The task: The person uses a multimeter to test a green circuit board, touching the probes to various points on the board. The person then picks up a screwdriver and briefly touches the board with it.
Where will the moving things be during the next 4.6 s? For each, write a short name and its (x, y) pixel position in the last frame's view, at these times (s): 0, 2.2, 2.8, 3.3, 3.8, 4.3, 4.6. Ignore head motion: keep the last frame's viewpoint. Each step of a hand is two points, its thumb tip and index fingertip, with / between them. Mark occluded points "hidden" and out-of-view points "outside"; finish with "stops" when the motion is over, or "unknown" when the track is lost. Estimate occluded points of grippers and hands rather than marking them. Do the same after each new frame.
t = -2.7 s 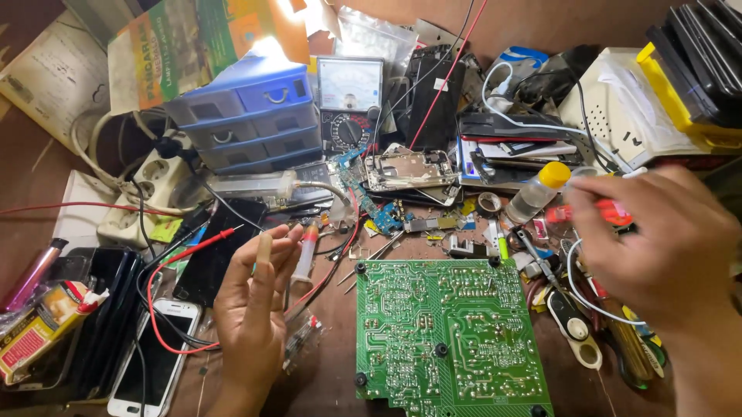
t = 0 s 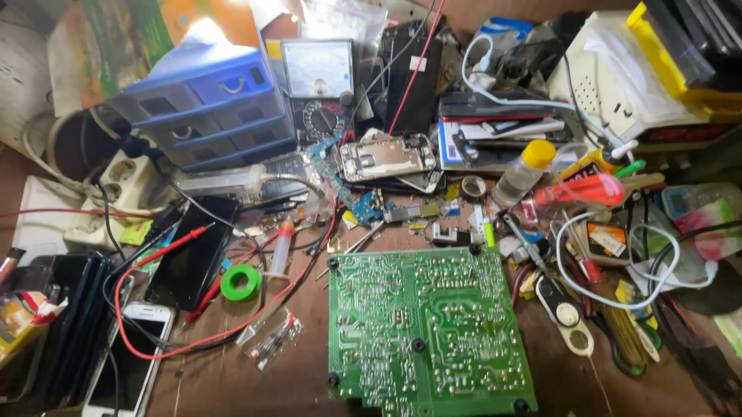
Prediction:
red multimeter probe: (185, 239) (185, 239) (185, 239) (185, 239) (185, 239) (185, 239) (200, 233)

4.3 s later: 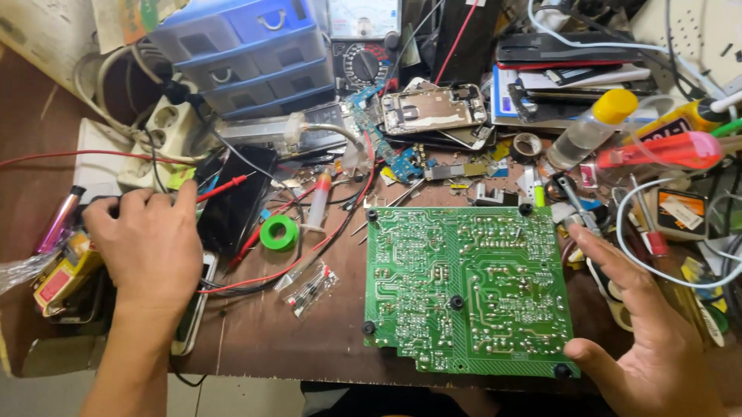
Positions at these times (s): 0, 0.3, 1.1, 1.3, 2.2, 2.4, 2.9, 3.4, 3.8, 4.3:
green circuit board: (466, 290) (466, 290) (466, 290) (466, 290) (466, 290) (466, 290) (466, 290) (461, 283) (440, 247) (439, 244)
red multimeter probe: (224, 188) (234, 180) (519, 216) (520, 233) (563, 309) (567, 306) (611, 352) (562, 301) (543, 262) (554, 310)
black multimeter probe: hidden hidden (501, 219) (500, 239) (489, 276) (500, 249) (408, 303) (370, 266) (355, 227) (402, 294)
left hand: (169, 224)/(188, 201) (162, 194)/(185, 187) (447, 229)/(475, 225) (473, 248)/(488, 240) (489, 287)/(524, 231) (477, 380)/(458, 353) (431, 307)/(438, 292) (379, 265)/(404, 258) (366, 229)/(383, 222) (439, 284)/(442, 271)
right hand: (565, 347)/(589, 234) (567, 337)/(592, 234) (523, 221)/(553, 204) (539, 208)/(546, 198) (524, 270)/(522, 250) (527, 265)/(533, 241) (574, 329)/(549, 281) (523, 306)/(532, 250) (512, 262)/(515, 212) (535, 305)/(515, 264)

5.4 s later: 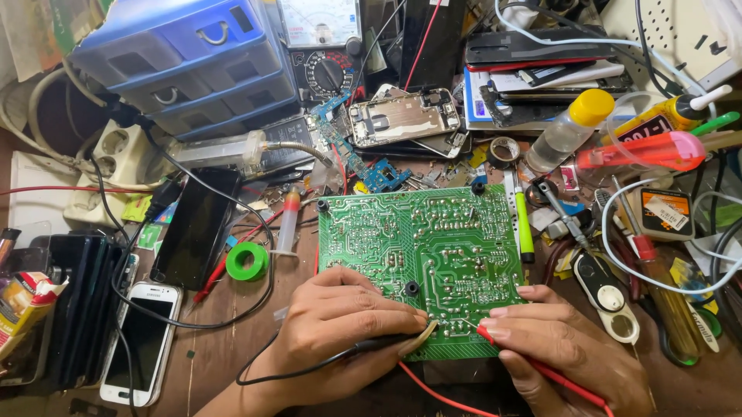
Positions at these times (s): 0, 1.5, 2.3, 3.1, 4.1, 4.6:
red multimeter probe: (530, 361) (500, 355) (495, 353) (503, 361) (503, 367) (501, 367)
black multimeter probe: (383, 342) (368, 348) (367, 349) (365, 338) stops
left hand: (425, 338)/(422, 326) (410, 341)/(404, 337) (407, 347)/(405, 341) (407, 326)/(400, 326) stops
right hand: (509, 355)/(490, 332) (473, 345)/(464, 328) (469, 342)/(461, 328) (481, 353)/(468, 340) (477, 359)/(466, 343) (476, 361)/(465, 346)

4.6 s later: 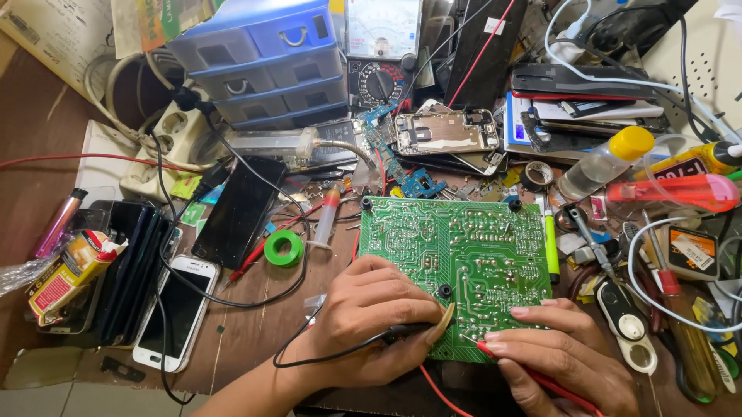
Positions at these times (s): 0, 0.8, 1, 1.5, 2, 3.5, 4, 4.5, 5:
red multimeter probe: (529, 372) (528, 373) (528, 373) (453, 312) (321, 227) (489, 353) (551, 372) (539, 386) (529, 385)
black multimeter probe: (409, 330) (410, 331) (409, 332) (400, 331) (337, 251) (435, 383) (407, 333) (408, 322) (407, 325)
left hand: (446, 320)/(440, 321) (448, 318)/(441, 323) (449, 321)/(441, 322) (417, 304)/(426, 301) (361, 238)/(354, 229) (443, 352)/(423, 362) (444, 341)/(445, 325) (448, 322)/(442, 318) (447, 324)/(442, 318)
right hand: (504, 364)/(493, 348) (503, 361)/(492, 348) (503, 364)/(492, 348) (435, 306)/(432, 305) (390, 93)/(379, 73) (458, 353)/(423, 289) (534, 367)/(525, 341) (507, 374)/(500, 357) (496, 366)/(491, 353)

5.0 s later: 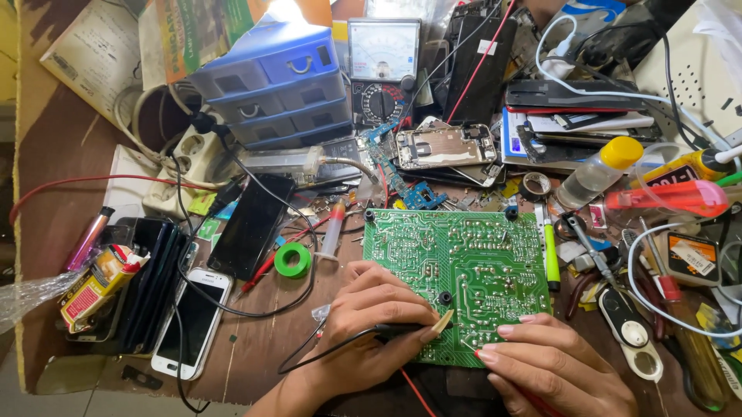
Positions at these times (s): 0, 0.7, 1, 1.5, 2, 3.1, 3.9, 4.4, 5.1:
red multimeter probe: (522, 388) (521, 385) (536, 385) (535, 382) (523, 369) (536, 385) (532, 383) (535, 384) (548, 388)
black multimeter probe: (401, 329) (401, 329) (411, 336) (408, 336) (401, 340) (411, 337) stops
left hand: (439, 328)/(435, 323) (437, 328)/(433, 323) (450, 334)/(445, 325) (450, 334)/(440, 328) (444, 337)/(436, 339) (453, 332)/(446, 328) (452, 333)/(447, 332) (452, 333)/(447, 332) (451, 333)/(446, 324)
right hand: (490, 370)/(485, 358) (491, 373)/(484, 355) (506, 373)/(499, 353) (507, 375)/(499, 354) (496, 358)/(489, 337) (509, 376)/(501, 358) (500, 365)/(497, 353) (500, 368)/(496, 356) (519, 379)/(516, 360)

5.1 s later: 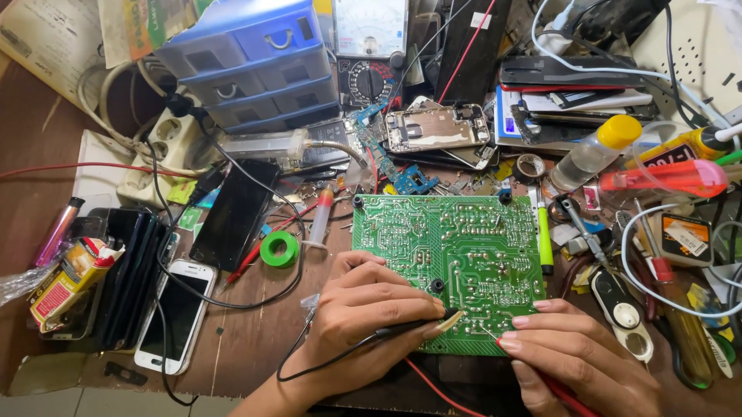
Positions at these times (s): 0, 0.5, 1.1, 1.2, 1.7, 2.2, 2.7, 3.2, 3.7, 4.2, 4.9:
red multimeter probe: (543, 375) (542, 375) (539, 374) (538, 372) (536, 372) (537, 373) (538, 372) (538, 361) (532, 357) stops
black multimeter probe: (406, 327) (419, 329) (418, 329) (417, 329) (419, 329) (420, 330) (417, 331) (421, 338) stops
left hand: (443, 323)/(439, 314) (457, 322)/(455, 318) (458, 320)/(455, 319) (458, 322)/(453, 319) (461, 323)/(454, 322) (460, 323)/(453, 322) (459, 323)/(455, 322) (459, 335)/(457, 331) stops
right hand: (512, 366)/(510, 347) (511, 364)/(502, 342) (511, 364)/(501, 342) (510, 364)/(500, 342) (502, 353)/(495, 343) (504, 356)/(497, 342) (507, 362)/(497, 342) (507, 347)/(496, 327) (501, 344)/(493, 326) stops

